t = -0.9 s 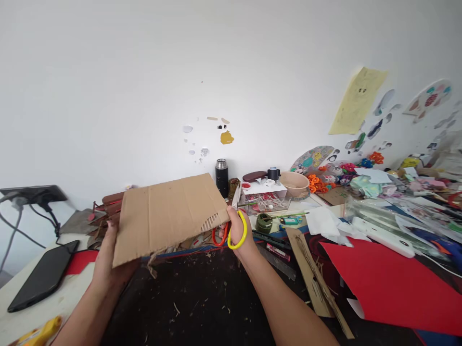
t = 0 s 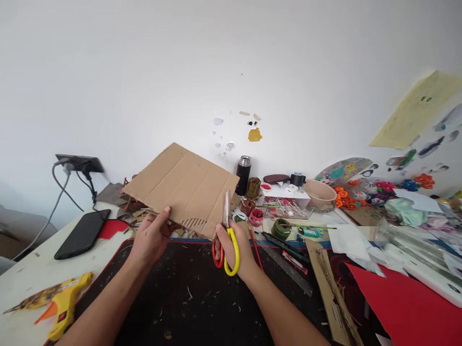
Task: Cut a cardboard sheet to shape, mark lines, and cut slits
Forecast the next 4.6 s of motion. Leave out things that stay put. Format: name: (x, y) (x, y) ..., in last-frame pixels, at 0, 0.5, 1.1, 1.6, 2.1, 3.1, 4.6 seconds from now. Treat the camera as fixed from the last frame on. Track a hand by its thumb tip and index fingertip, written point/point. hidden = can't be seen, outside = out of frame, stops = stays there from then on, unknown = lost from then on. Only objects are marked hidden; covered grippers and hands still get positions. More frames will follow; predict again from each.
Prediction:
brown cardboard sheet: (184, 188) (158, 183) (182, 184) (203, 190) (203, 205) (141, 185) (169, 205)
scissors with yellow and red handles: (227, 239) (219, 247) (224, 248) (247, 228) (252, 224) (211, 250) (221, 245)
left hand: (171, 207)/(166, 218) (141, 196)/(142, 198) (179, 210)/(171, 208) (156, 199)/(170, 195) (182, 224)/(182, 221) (179, 215)/(181, 219) (206, 237)/(205, 259)
right hand: (213, 223)/(218, 234) (203, 233)/(203, 243) (209, 226)/(210, 234) (237, 207)/(237, 222) (248, 200)/(245, 217) (196, 241)/(191, 245) (204, 225)/(206, 241)

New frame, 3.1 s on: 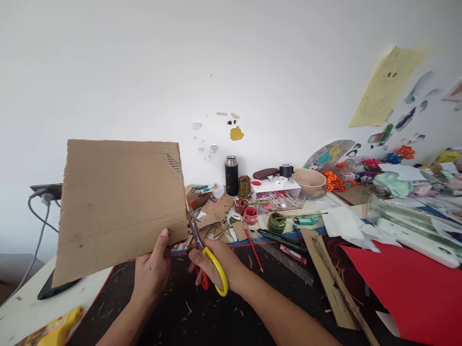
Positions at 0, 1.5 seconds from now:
brown cardboard sheet: (121, 204) (153, 219)
scissors with yellow and red handles: (206, 258) (216, 250)
left hand: (168, 228)/(172, 231) (198, 246)/(201, 269)
right hand: (187, 252)/(185, 256) (194, 234)/(201, 249)

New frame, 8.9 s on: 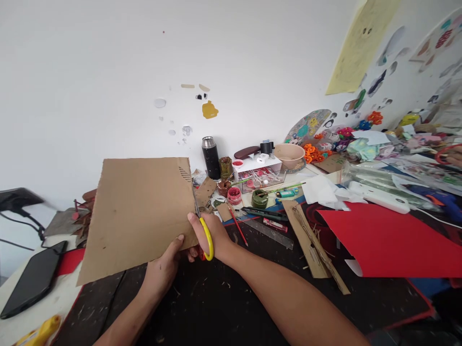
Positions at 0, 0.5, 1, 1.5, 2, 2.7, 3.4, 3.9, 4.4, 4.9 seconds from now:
right hand: (188, 213)/(191, 232) (185, 213)/(190, 229) (176, 219)/(187, 227) (183, 212)/(186, 221) (188, 210)/(189, 226) (189, 210)/(190, 227) (189, 209)/(190, 227) (188, 210)/(191, 226) (182, 213)/(187, 223) (179, 215)/(189, 224)

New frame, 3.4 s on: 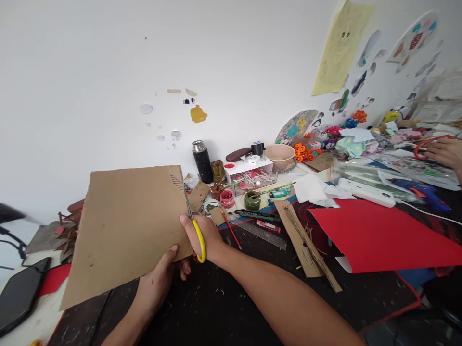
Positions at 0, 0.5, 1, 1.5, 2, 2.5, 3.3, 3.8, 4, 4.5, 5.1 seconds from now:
brown cardboard sheet: (131, 228) (131, 229) (130, 231) (130, 231) (134, 231) (131, 231) (137, 234) (136, 237) stops
left hand: (178, 243)/(186, 266) (178, 244)/(187, 270) (179, 245)/(187, 271) (179, 245)/(188, 267) (184, 249)/(190, 279) (177, 246)/(185, 272) (182, 252)/(188, 283) (184, 249)/(191, 280) stops
right hand: (180, 215)/(182, 234) (178, 217)/(183, 233) (172, 220)/(179, 230) (169, 222)/(181, 231) (174, 217)/(189, 230) (171, 220)/(186, 231) (177, 214)/(183, 223) (181, 211)/(182, 224) (182, 211)/(183, 227) (183, 210)/(185, 229) (182, 209)/(186, 230)

